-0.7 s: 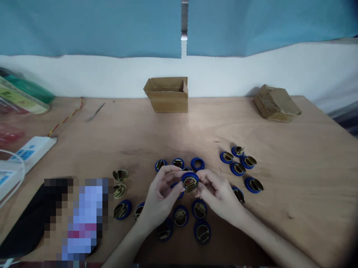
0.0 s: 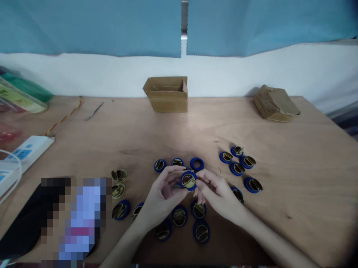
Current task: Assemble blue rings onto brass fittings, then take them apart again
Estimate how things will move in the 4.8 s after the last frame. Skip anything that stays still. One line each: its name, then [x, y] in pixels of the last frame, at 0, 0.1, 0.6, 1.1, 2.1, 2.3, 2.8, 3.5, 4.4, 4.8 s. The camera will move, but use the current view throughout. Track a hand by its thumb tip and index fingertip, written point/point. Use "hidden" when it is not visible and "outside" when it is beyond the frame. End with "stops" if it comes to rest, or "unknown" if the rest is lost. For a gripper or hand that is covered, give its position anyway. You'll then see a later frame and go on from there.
brass fitting with blue ring: [189, 181] [187, 181] [189, 185] [189, 183] [189, 188] [189, 189] [190, 188] [188, 188] [188, 191] [187, 194]
left hand: [188, 189]/[184, 170] [188, 189]/[183, 170] [182, 182]/[187, 169] [183, 180]/[189, 170] [190, 195]/[189, 181] [191, 196]/[190, 182] [191, 197]/[187, 179] [188, 192]/[190, 178] [187, 196]/[191, 183] [185, 195]/[193, 185]
right hand: [194, 180]/[193, 186] [194, 180]/[193, 187] [197, 179]/[195, 187] [197, 186]/[192, 185] [208, 172]/[214, 172] [208, 173]/[212, 172] [207, 175]/[215, 181] [193, 199]/[202, 200] [193, 200]/[198, 202] [193, 202]/[195, 206]

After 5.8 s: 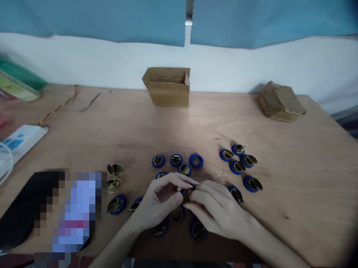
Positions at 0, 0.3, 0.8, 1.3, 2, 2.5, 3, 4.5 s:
brass fitting with blue ring: [187, 195] [185, 186] [183, 182] [202, 170] [218, 149] stops
blue ring: [196, 161] [196, 161] [196, 161] [196, 161] [196, 161] [196, 161] [201, 162] [191, 181]
brass fitting: [114, 185] [114, 185] [114, 185] [114, 185] [114, 185] [114, 185] [109, 187] [192, 179]
left hand: [184, 195]/[191, 192] [184, 190]/[188, 184] [189, 192]/[180, 169] [190, 191]/[189, 172] [180, 179]/[186, 176] [165, 170]/[169, 168] [114, 189]/[112, 179] [189, 174]/[191, 169]
right hand: [190, 203]/[190, 204] [196, 186]/[203, 190] [199, 189]/[203, 185] [210, 168]/[208, 170] [221, 145]/[220, 145] [200, 167]/[192, 159] [202, 168]/[198, 155] [193, 189]/[188, 170]

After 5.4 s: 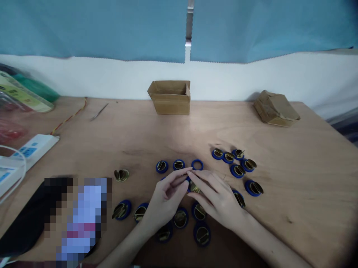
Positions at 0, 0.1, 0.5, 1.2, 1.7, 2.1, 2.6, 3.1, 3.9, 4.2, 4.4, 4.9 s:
blue ring: [192, 185] [193, 184] [189, 182] [192, 182] [192, 185] [193, 183] [192, 184] [193, 182] [184, 177] stops
brass fitting: [195, 188] [195, 187] [190, 185] [193, 185] [194, 188] [193, 186] [192, 192] [193, 187] [186, 176] [186, 175] [185, 176] [188, 176]
left hand: [189, 180]/[193, 169] [188, 180]/[191, 168] [183, 179]/[183, 171] [193, 193]/[188, 173] [194, 194]/[184, 172] [191, 187]/[189, 168] [185, 185]/[181, 182] [189, 183]/[194, 173] [185, 180]/[184, 180] [184, 179]/[183, 180] [183, 179]/[183, 181] [186, 181]/[185, 183]
right hand: [192, 193]/[187, 175] [192, 198]/[191, 172] [201, 179]/[199, 185] [201, 183]/[199, 191] [197, 186]/[200, 194] [200, 184]/[202, 194] [202, 186]/[201, 192] [201, 188]/[195, 186] [223, 175]/[226, 176] [225, 178]/[225, 178] [223, 175]/[219, 182] [220, 185]/[217, 184]

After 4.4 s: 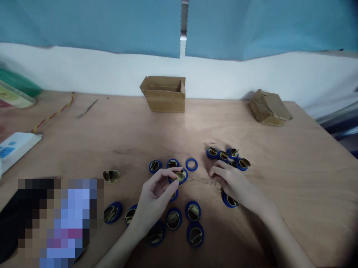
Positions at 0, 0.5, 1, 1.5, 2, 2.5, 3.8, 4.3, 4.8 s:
blue ring: [177, 177] [179, 178] [178, 178] [183, 184] [184, 186] [184, 192] hidden hidden [183, 198]
brass fitting: [178, 176] [181, 177] [181, 177] [185, 183] [186, 186] [187, 192] hidden hidden [186, 195]
thin wire clip: hidden [208, 177] [205, 176] [197, 179] [195, 181] [189, 182] hidden hidden hidden
left hand: [177, 179]/[177, 181] [180, 181]/[179, 183] [178, 181]/[178, 182] [187, 193]/[174, 169] [183, 193]/[186, 174] [182, 198]/[187, 180] [185, 202]/[191, 184] [185, 200]/[189, 182] [186, 201]/[187, 181]
right hand: [217, 174]/[213, 181] [215, 184]/[212, 183] [215, 184]/[209, 184] [203, 184]/[200, 177] [201, 187]/[200, 191] [193, 184]/[192, 188] [188, 201]/[188, 196] [191, 199]/[186, 197] [192, 199]/[187, 200]

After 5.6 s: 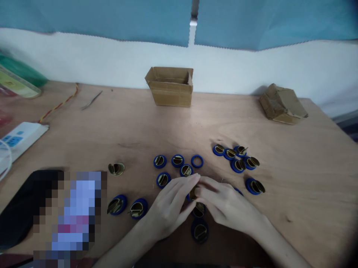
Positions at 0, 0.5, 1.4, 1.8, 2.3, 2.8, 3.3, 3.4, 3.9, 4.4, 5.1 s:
blue ring: [189, 195] hidden hidden hidden [193, 194] [193, 195] [187, 188] [187, 189] [205, 173] [223, 162] [225, 162]
brass fitting: [192, 194] hidden hidden hidden [194, 195] [195, 195] [189, 188] [191, 189] [207, 173] [224, 161] [226, 161]
left hand: [193, 197]/[199, 179] [187, 199]/[200, 188] [189, 200]/[200, 193] [189, 201]/[200, 194] [194, 201]/[194, 181] [200, 204]/[196, 181] [190, 187]/[195, 176] [190, 189]/[196, 175] [195, 188]/[195, 170] [179, 175]/[183, 173] [149, 157]/[149, 153]
right hand: [203, 195]/[194, 198] [198, 200]/[192, 197] [200, 198]/[195, 206] [200, 198]/[196, 206] [195, 195]/[201, 189] [195, 188]/[199, 176] [198, 192]/[200, 190] [194, 197]/[196, 191] [214, 171]/[214, 180] [230, 158]/[229, 160] [212, 173]/[198, 163]

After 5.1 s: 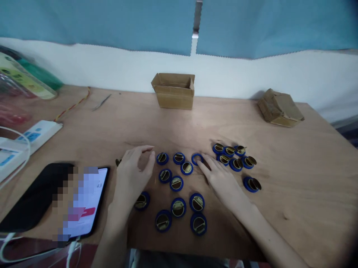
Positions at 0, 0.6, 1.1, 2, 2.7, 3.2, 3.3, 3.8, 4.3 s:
blue ring: [197, 159] [202, 165] [199, 173] [196, 175] [195, 174] [195, 174] [195, 174] [193, 175] [194, 178]
brass fitting: [119, 162] [123, 163] [162, 164] [195, 176] [195, 174] [195, 175] [195, 176] [192, 176] [192, 179]
left hand: [153, 152]/[153, 149] [125, 163]/[125, 157] [168, 167]/[167, 152] [191, 180]/[191, 156] [191, 179]/[188, 159] [192, 180]/[188, 161] [191, 181]/[188, 161] [189, 177]/[184, 174] [189, 177]/[183, 176]
right hand: [211, 171]/[198, 162] [201, 170]/[200, 169] [199, 183]/[201, 165] [194, 186]/[193, 166] [197, 186]/[194, 163] [202, 183]/[195, 162] [202, 182]/[199, 161] [200, 181]/[202, 189] [201, 185]/[202, 189]

